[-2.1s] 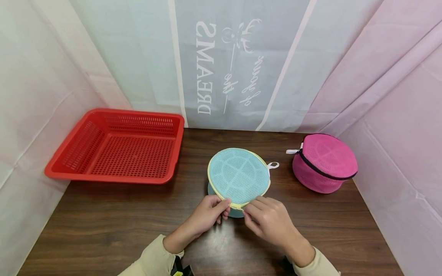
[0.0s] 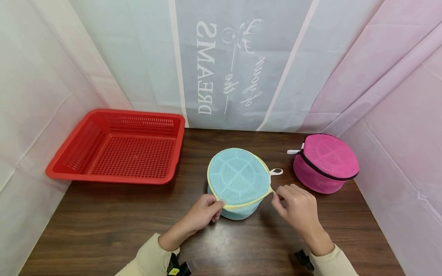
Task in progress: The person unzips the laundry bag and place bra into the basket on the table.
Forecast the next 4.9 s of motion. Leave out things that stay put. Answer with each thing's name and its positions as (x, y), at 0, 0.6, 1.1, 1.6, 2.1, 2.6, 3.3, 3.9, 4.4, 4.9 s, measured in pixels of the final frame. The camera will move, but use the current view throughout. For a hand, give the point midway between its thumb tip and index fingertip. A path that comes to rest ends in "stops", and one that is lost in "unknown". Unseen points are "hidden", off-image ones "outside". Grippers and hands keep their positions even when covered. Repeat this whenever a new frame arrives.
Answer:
left hand: (224, 211) (226, 211) (230, 210) (230, 209) (229, 206) (210, 184) (214, 184) (216, 187) (217, 189) (219, 192)
right hand: (285, 200) (285, 198) (283, 197) (285, 194) (280, 192) (262, 193) (228, 199) (229, 201) stops

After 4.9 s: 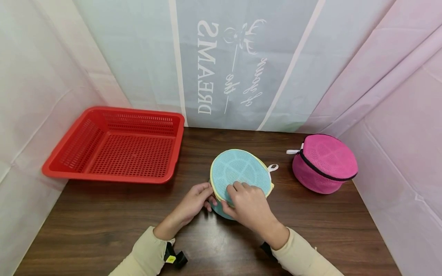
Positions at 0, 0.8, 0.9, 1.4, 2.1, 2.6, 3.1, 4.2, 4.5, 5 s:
light blue mesh laundry bag: (240, 183) (240, 184) (240, 184) (235, 185) (232, 186) (230, 186) stops
left hand: (219, 192) (220, 190) (219, 190) (213, 193) (207, 193) (202, 194) (202, 194) (204, 195) stops
right hand: (232, 202) (236, 202) (237, 202) (250, 190) (273, 182) (295, 180) (310, 189) (308, 219) (303, 224) (299, 222)

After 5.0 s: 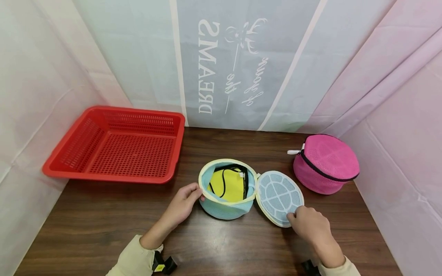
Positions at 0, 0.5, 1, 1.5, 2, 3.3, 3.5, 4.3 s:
left hand: (205, 195) (205, 193) (231, 178) (247, 170) (242, 169) (237, 180) (237, 180) (237, 164)
right hand: (300, 223) (281, 210) (260, 206) (254, 208) (253, 211) stops

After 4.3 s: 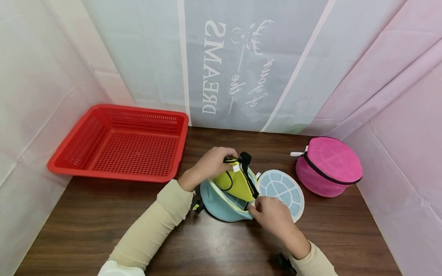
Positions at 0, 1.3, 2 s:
yellow bra with black straps: (237, 179) (246, 159) (239, 144)
left hand: (240, 164) (246, 143) (236, 131)

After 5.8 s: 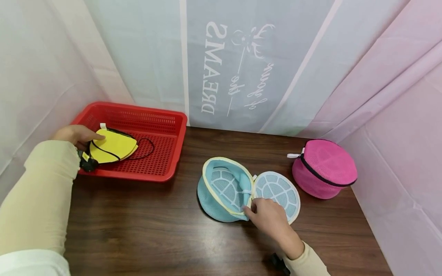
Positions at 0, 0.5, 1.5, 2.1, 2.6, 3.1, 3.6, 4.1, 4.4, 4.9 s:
light blue mesh laundry bag: (226, 190) (226, 190) (224, 192) (224, 191) (224, 190) (224, 189) (224, 179) (225, 165) (225, 159) (225, 152)
right hand: (253, 215) (253, 214) (252, 214) (252, 214) (247, 211) (244, 211) (245, 200) (244, 184) (244, 177) (244, 168)

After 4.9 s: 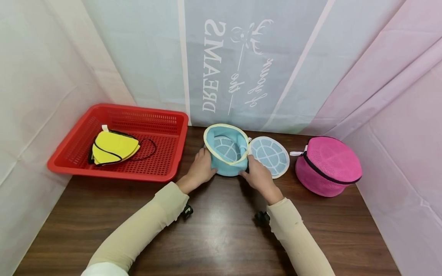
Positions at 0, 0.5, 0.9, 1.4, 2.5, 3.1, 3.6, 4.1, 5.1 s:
pink mesh laundry bag: (327, 166) (327, 166) (327, 166) (327, 166) (327, 166) (327, 166) (327, 167) (319, 174) (301, 190)
left hand: (215, 158) (215, 156) (215, 155) (216, 156) (214, 156) (213, 157) (214, 158) (214, 158) (221, 170)
right hand: (246, 166) (247, 164) (247, 164) (258, 161) (371, 157) (359, 170) (363, 172) unknown

